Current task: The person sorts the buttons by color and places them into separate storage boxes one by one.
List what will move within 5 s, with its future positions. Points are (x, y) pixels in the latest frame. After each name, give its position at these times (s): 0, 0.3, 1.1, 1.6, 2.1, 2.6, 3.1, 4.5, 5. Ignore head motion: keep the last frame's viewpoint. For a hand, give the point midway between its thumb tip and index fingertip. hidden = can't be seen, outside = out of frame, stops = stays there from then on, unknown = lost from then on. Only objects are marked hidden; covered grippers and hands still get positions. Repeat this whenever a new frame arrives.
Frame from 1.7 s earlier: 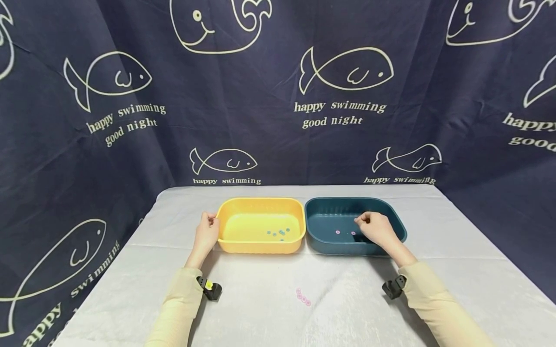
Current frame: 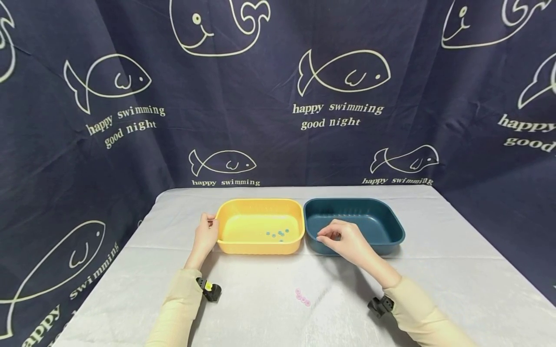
right hand: (323, 239) (318, 244) (310, 254) (307, 261) (306, 266) (302, 280) (302, 292) (306, 292) (306, 289)

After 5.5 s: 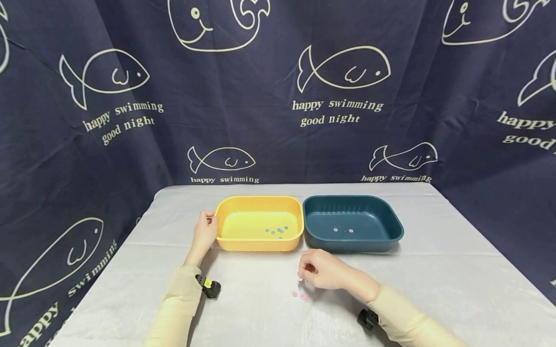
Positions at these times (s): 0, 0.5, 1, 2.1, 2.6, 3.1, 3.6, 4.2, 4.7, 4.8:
small pink button: (301, 279) (307, 258) (314, 241) (329, 228) (336, 228) (341, 227) (346, 226) (344, 234) stops
right hand: (308, 277) (314, 258) (320, 240) (337, 228) (343, 227) (350, 227) (354, 226) stops

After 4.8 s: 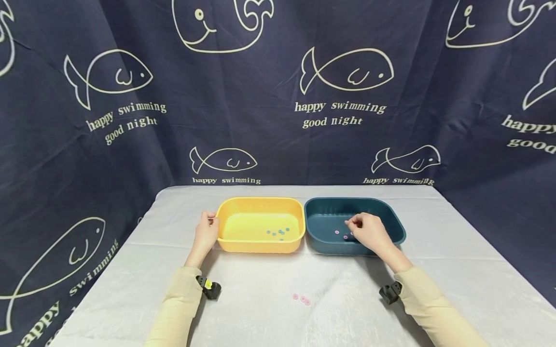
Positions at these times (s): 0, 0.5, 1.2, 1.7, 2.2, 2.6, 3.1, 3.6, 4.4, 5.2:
right hand: (354, 225) (344, 228) (329, 238) (319, 248) (314, 258) (309, 269) (305, 281) (301, 290) (299, 300) (301, 293)

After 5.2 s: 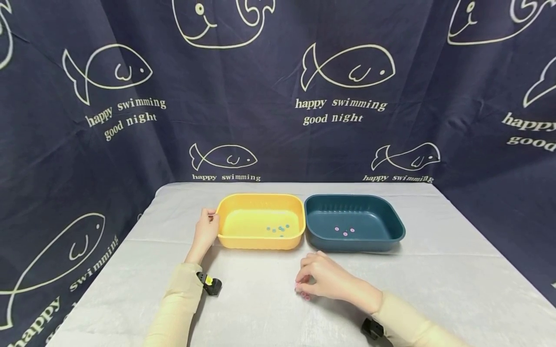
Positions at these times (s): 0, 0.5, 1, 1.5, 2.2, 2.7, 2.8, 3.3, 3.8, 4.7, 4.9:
small pink button: (296, 290) (297, 282) (302, 265) (307, 255) (315, 237) (321, 230) (322, 229) (328, 226) (333, 226) (335, 238) (335, 238)
right hand: (302, 289) (303, 282) (307, 267) (312, 257) (319, 239) (325, 230) (326, 230) (333, 228) (339, 227) stops

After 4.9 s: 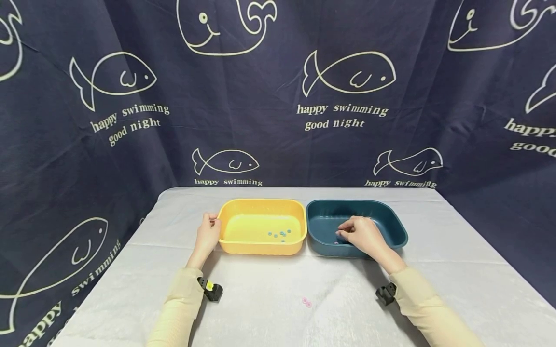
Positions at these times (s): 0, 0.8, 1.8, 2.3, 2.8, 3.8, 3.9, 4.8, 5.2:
right hand: (344, 231) (332, 238) (314, 267) (309, 280) (309, 290) (307, 306) (307, 307) (307, 306) (304, 301)

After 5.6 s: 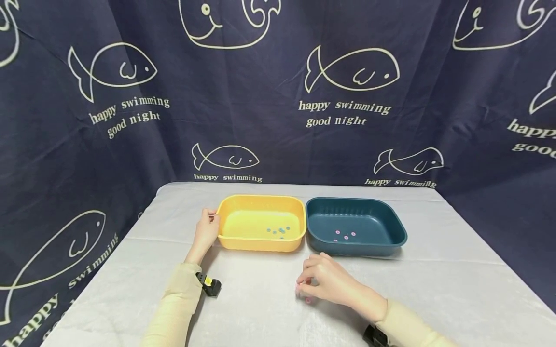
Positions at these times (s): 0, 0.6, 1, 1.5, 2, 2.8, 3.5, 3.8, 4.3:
small pink button: (298, 290) (300, 276) (304, 265) (310, 250) (322, 239) (334, 232) (344, 231) (349, 230) (354, 230)
right hand: (303, 289) (304, 277) (309, 266) (315, 252) (326, 241) (338, 232) (350, 230) (354, 230) (360, 230)

